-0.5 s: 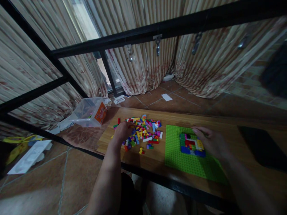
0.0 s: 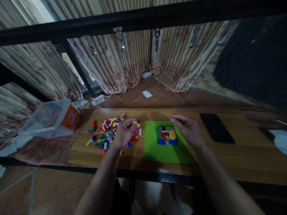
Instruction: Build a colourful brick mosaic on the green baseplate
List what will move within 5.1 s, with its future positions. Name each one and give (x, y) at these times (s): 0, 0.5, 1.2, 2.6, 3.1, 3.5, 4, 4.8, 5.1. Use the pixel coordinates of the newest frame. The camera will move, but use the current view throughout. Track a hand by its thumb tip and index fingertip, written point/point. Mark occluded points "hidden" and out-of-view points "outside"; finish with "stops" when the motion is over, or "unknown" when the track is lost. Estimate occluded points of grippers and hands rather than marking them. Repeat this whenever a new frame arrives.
yellow brick: (136, 124) (160, 128) (160, 137) stops
left hand: (137, 124)/(137, 123) (162, 128)/(162, 128) (160, 136)/(159, 136) (160, 135)/(158, 137) (158, 132)/(157, 140) (154, 134)/(155, 141) stops
right hand: (172, 119)/(170, 118) (161, 132)/(158, 127) (163, 141)/(161, 141) (163, 138)/(163, 142) (167, 132)/(166, 135) (177, 125)/(173, 126) (174, 126)/(170, 126) (172, 127)/(168, 128) (171, 128)/(167, 128)

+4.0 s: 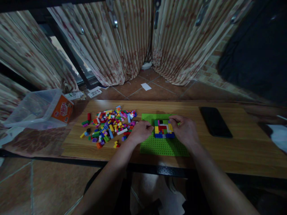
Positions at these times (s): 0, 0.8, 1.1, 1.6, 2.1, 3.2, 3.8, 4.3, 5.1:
left hand: (152, 127)/(152, 134) (152, 128)/(153, 134) (151, 128)/(154, 134) (151, 128)/(153, 133) (152, 128)/(154, 133) (154, 129)/(155, 133) (152, 130)/(155, 132) (152, 130)/(155, 135) (87, 120)/(89, 114)
right hand: (172, 119)/(168, 119) (169, 121)/(165, 121) (168, 121)/(164, 121) (167, 122)/(163, 122) (166, 122)/(162, 123) (160, 129)/(156, 126) (161, 129)/(156, 125) (163, 125)/(161, 122) (167, 121)/(167, 121)

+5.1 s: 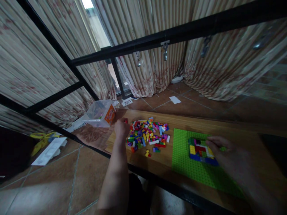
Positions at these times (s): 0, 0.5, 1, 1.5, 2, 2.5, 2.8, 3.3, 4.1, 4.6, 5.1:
long red brick: (126, 121) (127, 122) (131, 124) (183, 140) (190, 141) (196, 144) (200, 147) (197, 147) (197, 149) stops
left hand: (127, 125)/(128, 120) (128, 123)/(128, 121) (130, 127)/(133, 124) (180, 140)/(184, 137) (190, 143)/(194, 140) (194, 147)/(199, 141) (187, 142)/(191, 136) (187, 145)/(191, 140) (187, 146)/(191, 141) (187, 144)/(191, 141) (191, 143)/(189, 139)
right hand: (208, 142)/(207, 141) (204, 143)/(202, 142) (206, 142)/(203, 141) (219, 137)/(213, 137) (222, 138)/(216, 138) (202, 148)/(194, 144) (204, 148)/(199, 146) (199, 151)/(197, 151) (193, 154)/(194, 149) (207, 146)/(203, 143) (204, 148)/(200, 142)

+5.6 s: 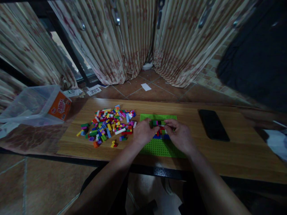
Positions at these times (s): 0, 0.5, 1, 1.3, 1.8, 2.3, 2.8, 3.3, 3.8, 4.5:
long white brick: (120, 131) (120, 131) (120, 131) (120, 131) (120, 131) (120, 131) (120, 131) (120, 131) (120, 131) (130, 129)
left hand: (158, 127)/(151, 121) (158, 128)/(150, 121) (159, 128)/(153, 122) (159, 134)/(154, 122) (159, 134)/(152, 122) (155, 126)/(153, 120) (112, 105)/(113, 110) (75, 101)/(80, 109) (108, 114)/(108, 118) (128, 129)/(128, 130)
right hand: (166, 126)/(163, 123) (165, 129)/(160, 125) (171, 125)/(167, 123) (172, 124)/(168, 121) (172, 124)/(168, 121) (172, 123)/(168, 121) (165, 124)/(162, 123) (132, 138)/(128, 136) (123, 132)/(122, 131) (126, 125)/(127, 120)

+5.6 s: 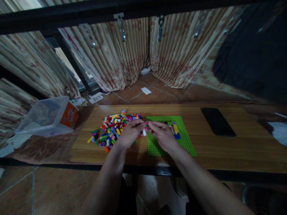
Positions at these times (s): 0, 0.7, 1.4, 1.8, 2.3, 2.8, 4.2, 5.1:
long white brick: (144, 131) (140, 133) (139, 135) (139, 136) (139, 135) (144, 136) hidden hidden
small pink brick: (147, 124) (175, 123) (163, 135) stops
left hand: (148, 124)/(147, 128) (144, 127)/(143, 132) (142, 129)/(141, 135) (142, 129)/(141, 135) (142, 129)/(140, 135) (149, 131)/(147, 136) (160, 136)/(159, 141) (160, 134)/(162, 139)
right hand: (148, 124)/(147, 124) (174, 124)/(174, 123) (164, 136)/(161, 138) (165, 135)/(162, 133) (163, 133)/(165, 134) (163, 133)/(165, 136) (164, 135)/(163, 138) (167, 132)/(164, 134)

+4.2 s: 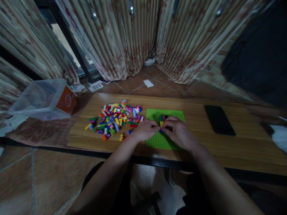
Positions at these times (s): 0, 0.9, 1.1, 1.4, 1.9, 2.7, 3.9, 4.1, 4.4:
long white brick: hidden hidden hidden hidden hidden hidden (138, 126) (139, 127) (127, 115)
left hand: (159, 128)/(158, 134) (159, 127)/(160, 132) (159, 127)/(160, 132) (158, 128)/(161, 132) (156, 120)/(153, 127) (113, 105)/(114, 113) (143, 122)/(140, 120) (142, 123)/(140, 121) (130, 111)/(128, 112)
right hand: (163, 128)/(162, 130) (166, 126)/(164, 127) (166, 126)/(164, 128) (165, 126)/(163, 128) (167, 123)/(164, 125) (138, 129)/(136, 127) (138, 120)/(138, 122) (140, 122)/(139, 122) (139, 127)/(136, 128)

